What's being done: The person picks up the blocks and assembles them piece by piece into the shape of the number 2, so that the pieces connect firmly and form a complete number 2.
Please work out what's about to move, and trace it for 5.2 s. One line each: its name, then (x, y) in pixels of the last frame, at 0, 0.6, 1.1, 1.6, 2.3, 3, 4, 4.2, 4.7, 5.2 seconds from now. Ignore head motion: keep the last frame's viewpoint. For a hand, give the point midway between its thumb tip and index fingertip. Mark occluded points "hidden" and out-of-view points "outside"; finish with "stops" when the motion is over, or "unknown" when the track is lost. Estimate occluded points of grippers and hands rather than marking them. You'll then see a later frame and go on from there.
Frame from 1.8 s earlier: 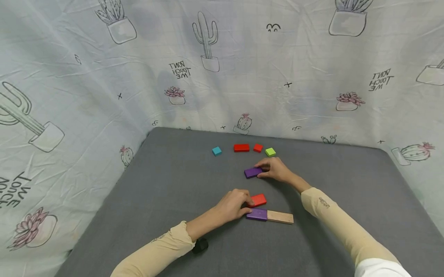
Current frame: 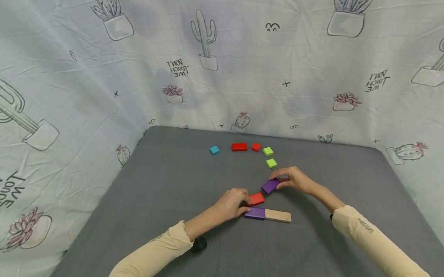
lime green square block: (271, 163) (271, 163) (271, 163) (271, 163) (271, 163) (271, 163) (271, 163) (272, 162) (282, 158) (279, 161)
right hand: (271, 185) (267, 186) (264, 185) (264, 186) (264, 186) (268, 178) (269, 164) (270, 163) (281, 158) (278, 162)

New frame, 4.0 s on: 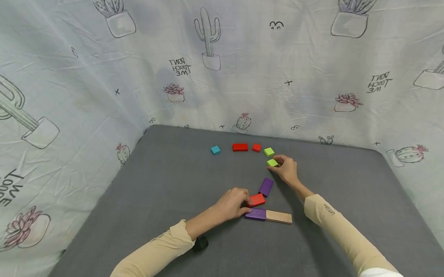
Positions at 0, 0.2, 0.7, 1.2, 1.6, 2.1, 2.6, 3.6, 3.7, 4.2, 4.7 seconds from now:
lime green square block: (273, 163) (273, 163) (284, 158) (280, 161) (275, 167) (277, 168) (277, 167) (271, 173) stops
right hand: (270, 164) (271, 163) (283, 158) (279, 162) (273, 168) (276, 172) (275, 170) (271, 175) stops

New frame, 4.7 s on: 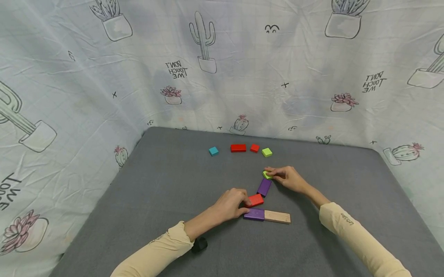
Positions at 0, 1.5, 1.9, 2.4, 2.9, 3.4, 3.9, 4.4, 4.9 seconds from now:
lime green square block: (266, 152) (266, 152) (266, 152) (268, 153) (279, 142) (270, 140) (265, 147) (265, 153) (263, 158)
right hand: (268, 178) (268, 172) (270, 153) (268, 152) (279, 142) (269, 141) (264, 148) (264, 154) (261, 160)

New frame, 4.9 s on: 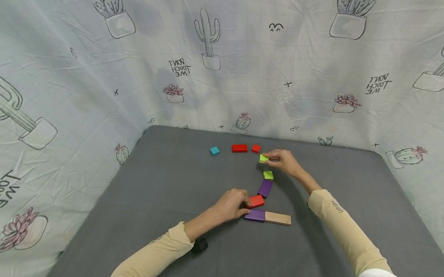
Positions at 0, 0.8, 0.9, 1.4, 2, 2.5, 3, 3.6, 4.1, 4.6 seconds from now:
small red square block: (256, 148) (256, 148) (256, 148) (256, 148) (256, 148) (257, 151) (266, 141) (263, 139) (254, 146) (257, 154)
right hand: (262, 160) (262, 168) (262, 167) (263, 167) (258, 148) (257, 151) (266, 142) (263, 140) (254, 148) (256, 156)

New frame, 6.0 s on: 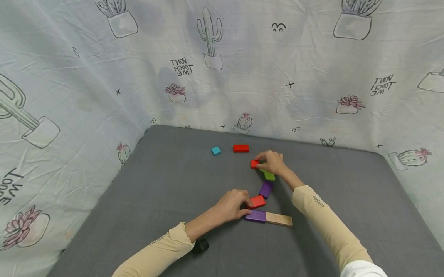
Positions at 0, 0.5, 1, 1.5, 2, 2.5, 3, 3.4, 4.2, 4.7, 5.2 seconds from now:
red rectangular block: (241, 148) (241, 148) (241, 148) (240, 149) (243, 145) (243, 143) (238, 153) (241, 163) stops
right hand: (254, 164) (255, 162) (255, 147) (244, 151) (245, 148) (247, 146) (241, 155) (243, 163) stops

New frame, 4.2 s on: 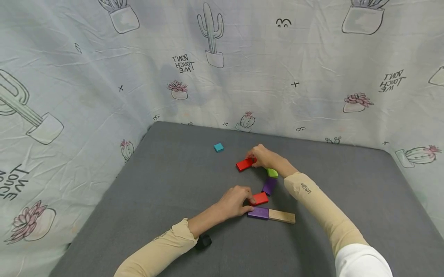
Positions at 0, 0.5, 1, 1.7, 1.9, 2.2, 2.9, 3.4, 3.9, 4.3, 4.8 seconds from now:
teal square block: (219, 148) (219, 148) (219, 148) (219, 148) (219, 148) (218, 148) (217, 147) (226, 137) (231, 147) (229, 154) (229, 162)
right hand: (246, 163) (248, 163) (247, 163) (234, 142) (225, 146) (219, 151) (215, 149) (224, 142) (228, 149) (228, 156) (227, 164)

